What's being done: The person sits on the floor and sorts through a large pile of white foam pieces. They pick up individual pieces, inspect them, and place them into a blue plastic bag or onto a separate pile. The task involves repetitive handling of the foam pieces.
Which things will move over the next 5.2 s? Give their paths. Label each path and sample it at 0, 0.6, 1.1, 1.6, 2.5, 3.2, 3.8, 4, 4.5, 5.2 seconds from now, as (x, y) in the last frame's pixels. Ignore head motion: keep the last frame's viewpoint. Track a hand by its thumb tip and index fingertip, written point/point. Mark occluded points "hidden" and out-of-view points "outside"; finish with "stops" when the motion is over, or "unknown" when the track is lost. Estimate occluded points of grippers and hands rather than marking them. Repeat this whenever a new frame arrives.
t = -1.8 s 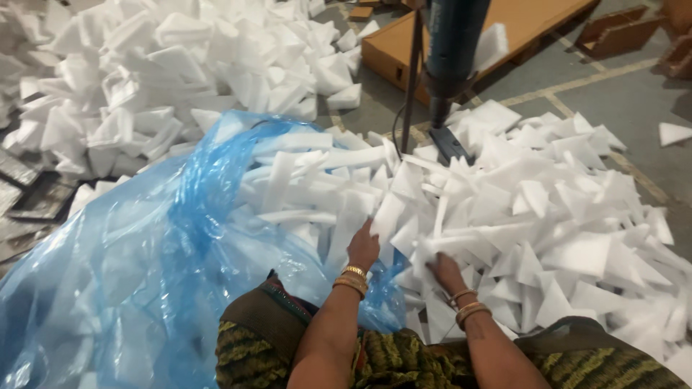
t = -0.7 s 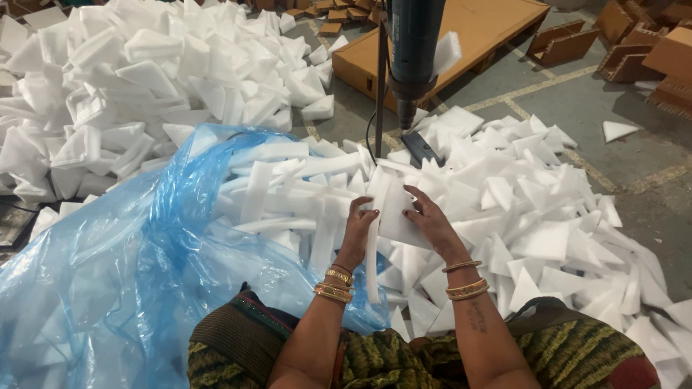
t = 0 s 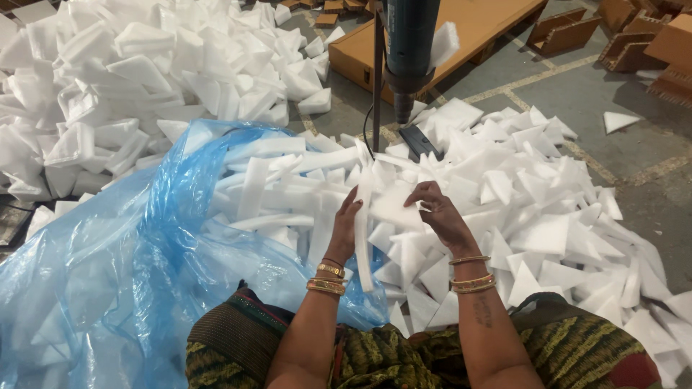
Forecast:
long white foam strip: (362, 227) (367, 227) (370, 227) (376, 225) (383, 215) (366, 219) (342, 235) (341, 236) (343, 241) (347, 248)
white foam triangle: (396, 210) (394, 210) (395, 209) (397, 207) (403, 187) (384, 207) (367, 238) (367, 238) (367, 251) (369, 259)
left hand: (359, 204)/(361, 187) (367, 204)/(369, 187) (370, 202)/(371, 184) (372, 200)/(376, 182) (380, 177)/(384, 164) (351, 200)/(357, 187) (332, 208)/(335, 199) (330, 206)/(329, 197) (336, 210)/(335, 204) (341, 211)/(345, 207)
right hand: (415, 215)/(409, 204) (405, 214)/(405, 198) (405, 216)/(399, 191) (408, 213)/(403, 189) (418, 190)/(411, 169) (396, 214)/(393, 192) (401, 225)/(397, 207) (412, 254)/(418, 230) (422, 287)/(426, 266) (433, 266)/(443, 261)

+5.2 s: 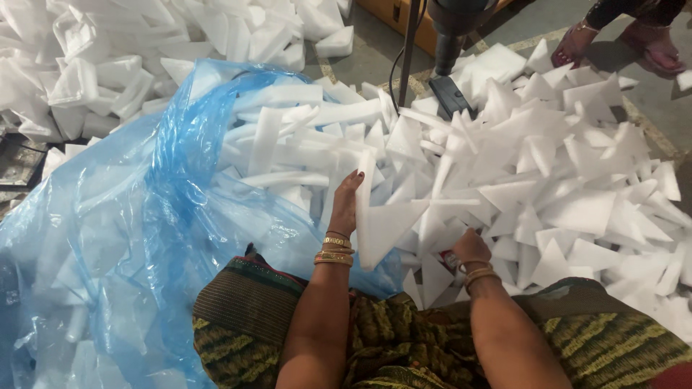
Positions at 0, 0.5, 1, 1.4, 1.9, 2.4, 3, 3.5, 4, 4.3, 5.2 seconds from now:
long white foam strip: (364, 214) (371, 218) (371, 218) (375, 216) (378, 209) (382, 211) (395, 200) (423, 134) (412, 198) (409, 210) (392, 231)
white foam triangle: (387, 227) (392, 228) (388, 232) (391, 229) (397, 229) (401, 231) (418, 228) (447, 160) (432, 215) (430, 227) (429, 226)
white foam triangle: (446, 232) (434, 163) (378, 174) (399, 178) (405, 182) (404, 186) (417, 181) (445, 113) (432, 166) (424, 175) (403, 175)
left hand: (360, 175)/(365, 169) (372, 175)/(367, 167) (368, 171)/(371, 160) (390, 179)/(386, 162) (378, 171)/(380, 159) (381, 172)/(380, 159) (387, 166)/(396, 156) (409, 90)/(422, 86) (405, 154)/(406, 135) (399, 169)/(398, 150) (388, 168)/(406, 159)
right hand: (454, 236)/(465, 231) (451, 161)/(460, 145) (389, 190)/(386, 176) (401, 186)/(405, 169) (416, 186)/(407, 163) (408, 186)/(405, 164) (423, 177)/(418, 158) (451, 104)/(443, 89) (439, 161)/(435, 139) (429, 176)/(425, 153) (464, 152)/(451, 137)

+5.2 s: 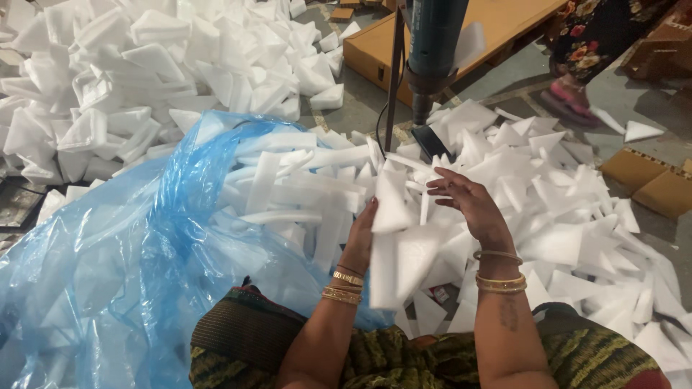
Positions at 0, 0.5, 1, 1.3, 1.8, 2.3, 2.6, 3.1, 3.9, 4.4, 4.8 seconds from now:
long white foam strip: (383, 259) (390, 264) (447, 190) (442, 193) (429, 220) (430, 223) (429, 207) (415, 150) (415, 214) (409, 237) (401, 230)
white foam triangle: (416, 254) (376, 215) (407, 206) (403, 211) (407, 234) (408, 240) (407, 226) (393, 160) (396, 233) (390, 256) (382, 245)
white foam triangle: (391, 207) (412, 205) (422, 177) (422, 182) (419, 220) (421, 225) (420, 210) (405, 150) hidden hidden hidden
left hand: (377, 201)/(393, 193) (394, 211)/(422, 206) (366, 198)/(370, 188) (400, 216)/(383, 175) (410, 231)/(404, 191) (410, 236)/(406, 198) (408, 216)/(405, 182) (395, 147)/(393, 118) (400, 222)/(393, 185) (392, 249)/(388, 205) (382, 238)/(376, 192)
right hand: (443, 186)/(432, 173) (435, 201)/(423, 174) (469, 178)/(464, 164) (457, 181)/(455, 167) (429, 195)/(420, 186) (428, 197)/(418, 193) (428, 182)/(416, 177) (411, 128)/(403, 126) (410, 179)/(392, 171) (406, 177)/(376, 178) (424, 162)/(387, 159)

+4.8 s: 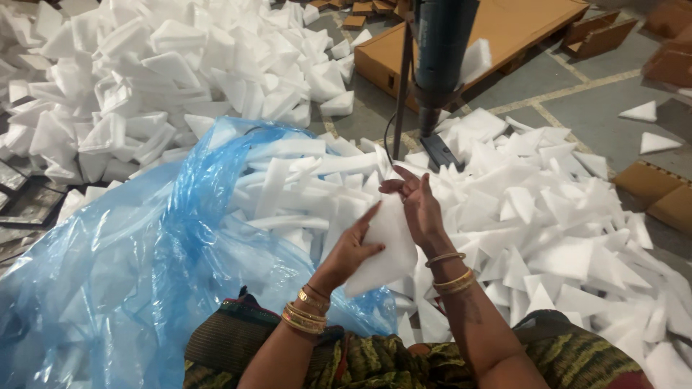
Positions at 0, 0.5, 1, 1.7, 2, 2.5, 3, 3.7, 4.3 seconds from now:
long white foam strip: (402, 240) (367, 207) (374, 192) (388, 216) (390, 220) (397, 221) (411, 214) (419, 174) (414, 196)
white foam triangle: (383, 254) (353, 218) (356, 213) (373, 233) (374, 238) (379, 242) (391, 232) (398, 188) (393, 209)
left hand: (383, 247)/(379, 202) (345, 208)/(333, 175) (345, 215)/(334, 179) (377, 234)/(360, 192) (377, 235)/(363, 196) (379, 232)/(374, 198) (393, 226)/(390, 196) (399, 171)/(400, 147) (397, 196)/(397, 170)
right hand: (426, 174)/(391, 170) (375, 223)/(371, 195) (391, 210)/(389, 176) (390, 201)/(385, 189) (389, 202)/(382, 191) (400, 204)/(391, 196) (415, 202)/(402, 192) (451, 149)/(415, 144) (440, 176)/(410, 165)

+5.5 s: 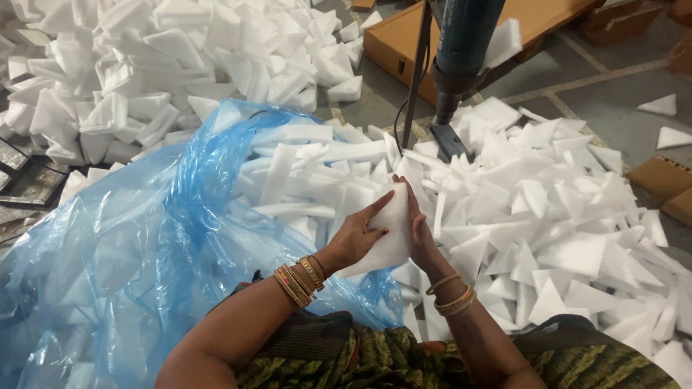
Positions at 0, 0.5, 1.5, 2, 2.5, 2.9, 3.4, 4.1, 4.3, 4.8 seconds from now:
long white foam strip: (401, 225) (409, 237) (395, 230) (389, 233) hidden hidden hidden hidden hidden hidden
long white foam strip: (348, 211) (348, 211) (348, 211) (348, 211) (348, 211) (348, 211) (348, 211) (331, 220) (354, 231) (360, 205)
left hand: (385, 230)/(392, 190) (390, 242)/(404, 204) (379, 224)/(384, 189) (370, 236)/(375, 203) (240, 117)/(206, 105) (306, 157)/(294, 136) (348, 212)/(342, 199) (351, 256)/(332, 238) (355, 262)/(344, 246) (367, 240)/(357, 232)
right hand: (423, 216)/(402, 179) (439, 203)/(411, 172) (420, 198)/(397, 188) (395, 208)/(387, 196) (407, 218)/(401, 217) (415, 238)/(417, 233) (430, 275)/(446, 259) (424, 277)/(442, 258) (453, 259)/(468, 252) (479, 282)/(515, 292)

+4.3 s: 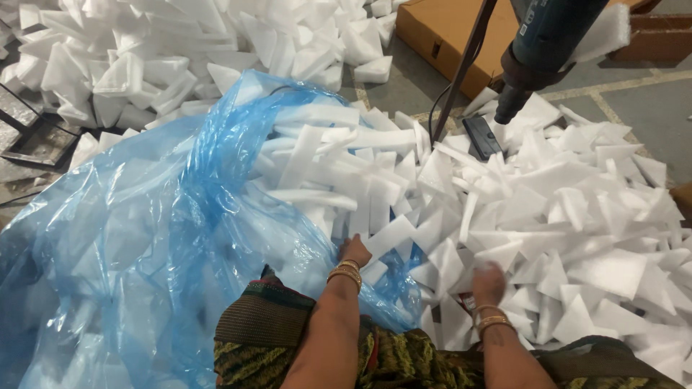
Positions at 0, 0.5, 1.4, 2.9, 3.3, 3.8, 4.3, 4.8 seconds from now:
long white foam strip: (387, 238) (403, 216) (415, 259) (400, 277) (409, 286) (422, 287) (490, 253) (517, 205)
white foam triangle: hidden hidden (432, 286) (418, 210) (418, 222) (425, 223) (462, 209) (483, 174)
left hand: (369, 255)/(359, 237) (385, 235)/(375, 226) (380, 200)/(395, 203) (383, 211)/(379, 192) (394, 217)/(392, 193) (401, 219)/(399, 196) (431, 192)/(444, 181) (458, 160)/(463, 144)
right hand: (473, 264)/(490, 257) (497, 290)/(535, 303) (451, 272)/(477, 263) (427, 211)/(430, 193) (427, 217)/(423, 198) (432, 220)/(428, 198) (469, 204)/(466, 185) (494, 171)/(490, 152)

